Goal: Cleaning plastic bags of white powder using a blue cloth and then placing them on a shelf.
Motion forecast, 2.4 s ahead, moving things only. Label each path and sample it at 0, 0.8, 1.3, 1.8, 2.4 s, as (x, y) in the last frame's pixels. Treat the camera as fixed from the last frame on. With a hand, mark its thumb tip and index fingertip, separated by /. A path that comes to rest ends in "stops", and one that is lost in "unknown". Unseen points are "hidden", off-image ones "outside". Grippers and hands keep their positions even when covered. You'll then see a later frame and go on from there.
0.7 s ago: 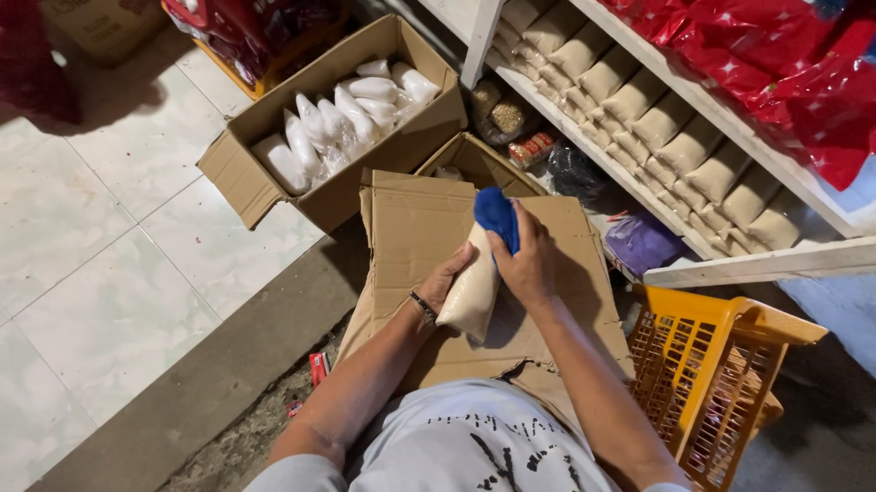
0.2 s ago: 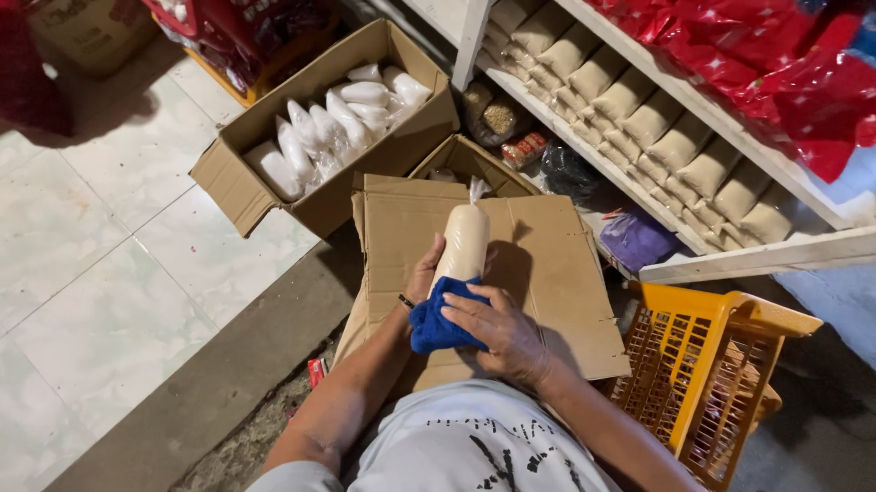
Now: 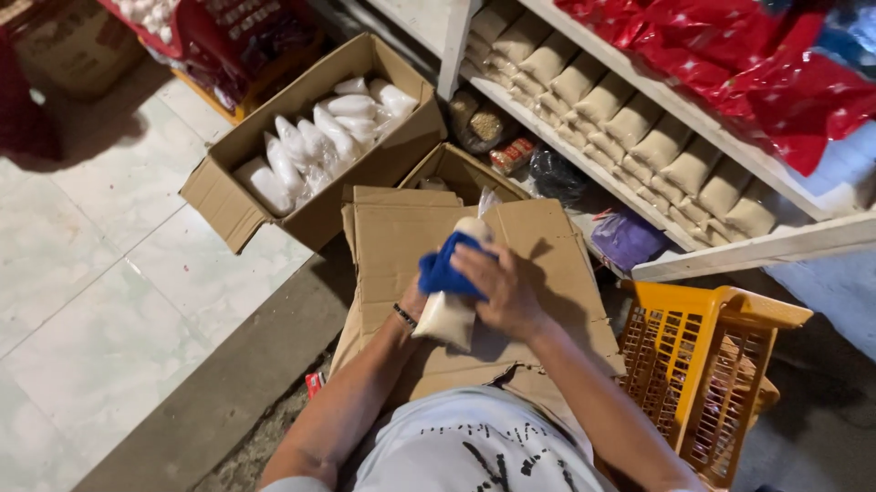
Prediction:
tied plastic bag of off-white powder: (456, 283) (453, 286) (452, 276) (460, 293) (469, 304)
blue cloth: (450, 268) (465, 238) (434, 319) (485, 241) (536, 202)
left hand: (434, 258)/(472, 259) (438, 251)/(470, 260) (429, 244)/(468, 257) (448, 259)/(465, 240) (469, 290)/(480, 248)
right hand: (472, 295)/(454, 261) (467, 261)/(478, 225) (458, 348)/(435, 307) (485, 260)/(493, 221) (551, 215)/(555, 179)

